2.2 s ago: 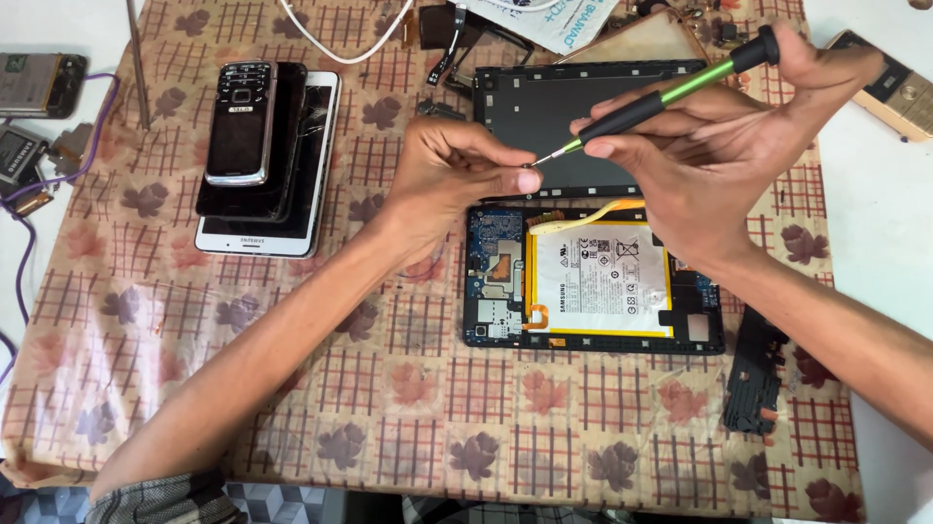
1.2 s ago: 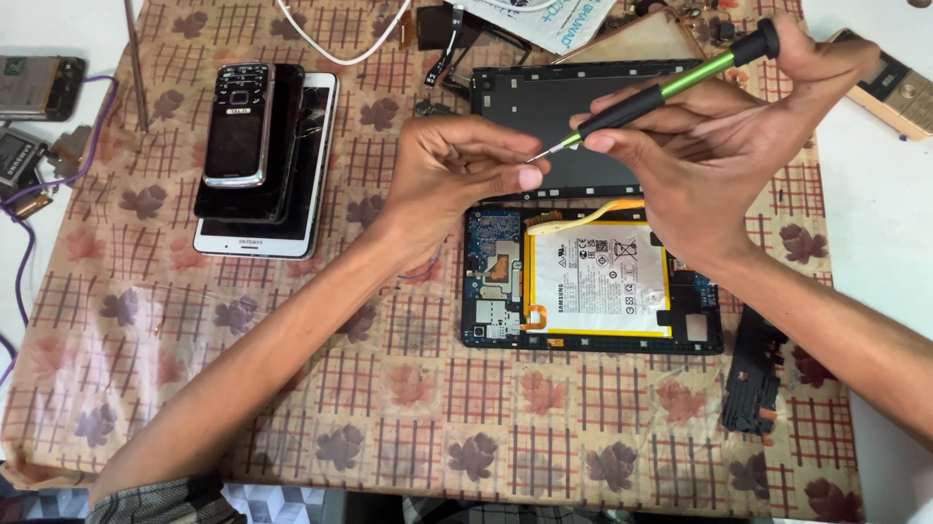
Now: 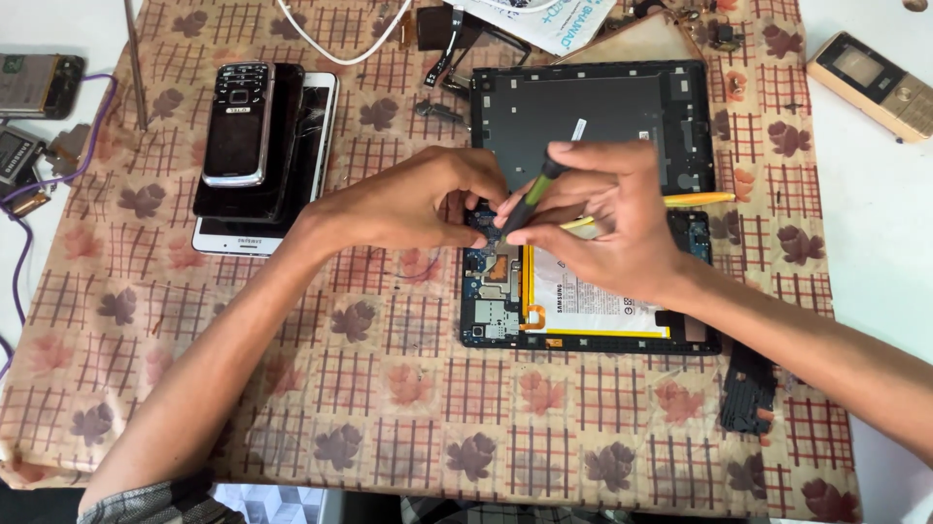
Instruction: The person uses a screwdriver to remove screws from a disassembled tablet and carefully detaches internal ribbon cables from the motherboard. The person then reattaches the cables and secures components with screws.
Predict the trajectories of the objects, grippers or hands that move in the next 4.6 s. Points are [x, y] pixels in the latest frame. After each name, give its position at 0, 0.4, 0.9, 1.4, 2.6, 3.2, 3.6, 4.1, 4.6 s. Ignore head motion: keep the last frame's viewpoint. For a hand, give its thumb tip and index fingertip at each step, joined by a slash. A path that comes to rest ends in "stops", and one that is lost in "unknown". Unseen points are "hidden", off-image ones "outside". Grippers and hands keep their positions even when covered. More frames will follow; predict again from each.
green and black screwdriver: [528, 201] [512, 216] [500, 230] [491, 240] [495, 246] [481, 238] [481, 244] [492, 247] [481, 241]
left hand: [478, 256]/[510, 219] [458, 275]/[505, 217] [463, 272]/[505, 205] [466, 262]/[527, 171] [463, 280]/[526, 141] [463, 284]/[520, 142] [458, 270]/[525, 140] [460, 279]/[524, 141] [457, 264]/[528, 139]
right hand: [523, 232]/[564, 149] [509, 244]/[540, 169] [502, 258]/[509, 193] [489, 266]/[493, 219] [482, 269]/[476, 218] [486, 277]/[487, 225] [475, 272]/[478, 226] [483, 276]/[493, 234] [481, 263]/[492, 225]

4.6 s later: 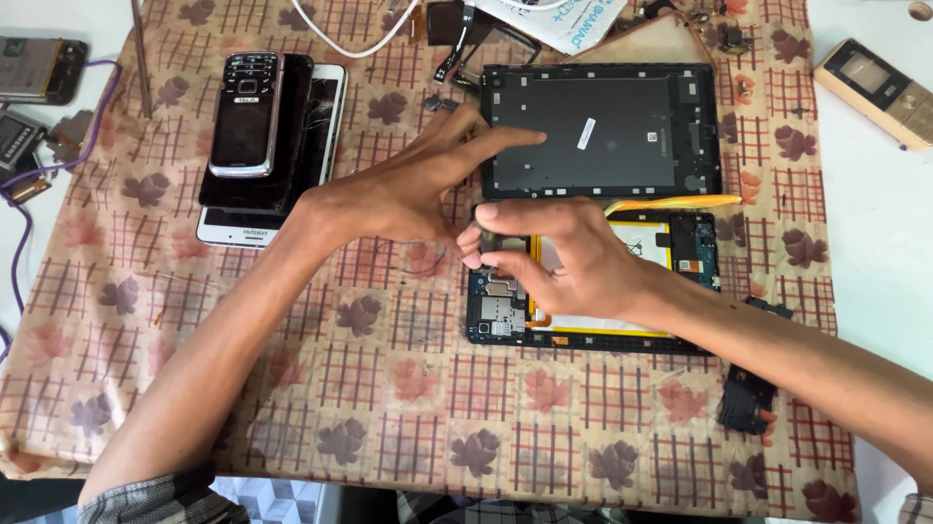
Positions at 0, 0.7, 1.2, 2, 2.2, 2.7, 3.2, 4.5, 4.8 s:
green and black screwdriver: [488, 237] [493, 226] [493, 228] [501, 216] [502, 221] [494, 238] [496, 233] [601, 83] [607, 77]
left hand: [461, 260]/[536, 137] [468, 274]/[533, 136] [470, 274]/[533, 137] [469, 272]/[526, 142] [471, 273]/[530, 139] [464, 271]/[535, 139] [449, 269]/[530, 143] [488, 270]/[534, 125] [476, 252]/[532, 119]
right hand: [487, 260]/[501, 221] [479, 264]/[497, 191] [488, 252]/[495, 187] [496, 250]/[513, 172] [498, 254]/[512, 178] [478, 262]/[496, 204] [480, 258]/[489, 201] [558, 124]/[655, 23] [575, 109]/[648, 16]

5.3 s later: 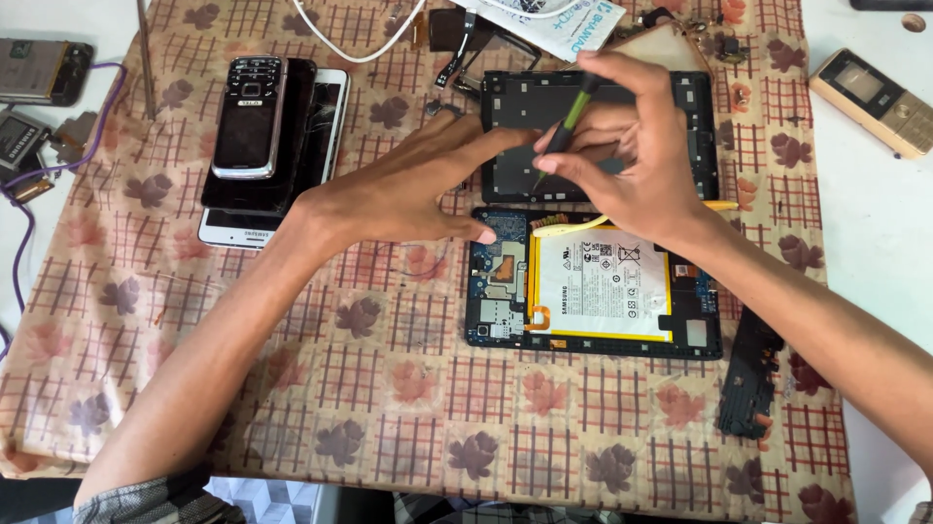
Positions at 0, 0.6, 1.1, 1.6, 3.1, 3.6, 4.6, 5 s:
green and black screwdriver: [566, 128] [561, 133] [574, 126] [565, 132] [602, 96] [606, 91] [625, 82] [627, 82]
tiny screw: hidden hidden hidden hidden [521, 187] [533, 174] [529, 173] [527, 169]
left hand: [476, 248]/[518, 135] [483, 252]/[529, 133] [485, 256]/[528, 142] [481, 252]/[526, 147] [520, 216]/[538, 160] [528, 190]/[526, 187] [520, 177]/[522, 155] [515, 163]/[522, 153]
right hand: [549, 155]/[587, 63] [545, 163]/[578, 73] [553, 153]/[597, 67] [547, 163]/[583, 64] [568, 126]/[650, 25] [573, 120]/[651, 18] [589, 116]/[680, 19] [590, 114]/[685, 22]

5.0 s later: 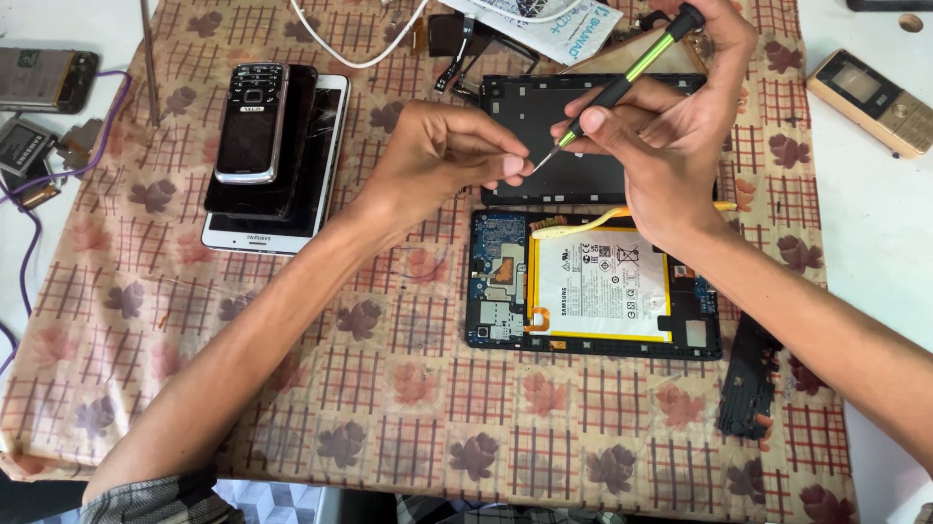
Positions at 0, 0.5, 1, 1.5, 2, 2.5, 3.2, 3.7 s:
green and black screwdriver: [624, 82] [644, 83] [647, 87] [642, 104] [631, 123] stops
tiny screw: [525, 169] [524, 167] [524, 176] [523, 198] stops
left hand: [513, 164]/[520, 154] [517, 166]/[522, 150] [515, 172]/[515, 160] [518, 210]/[513, 178] stops
right hand: [588, 114]/[681, 21] [598, 112]/[731, 15] [595, 116]/[719, 43] [589, 130]/[732, 33] [583, 150]/[724, 40] [579, 151]/[714, 41] [574, 155]/[701, 45] [583, 150]/[720, 45]

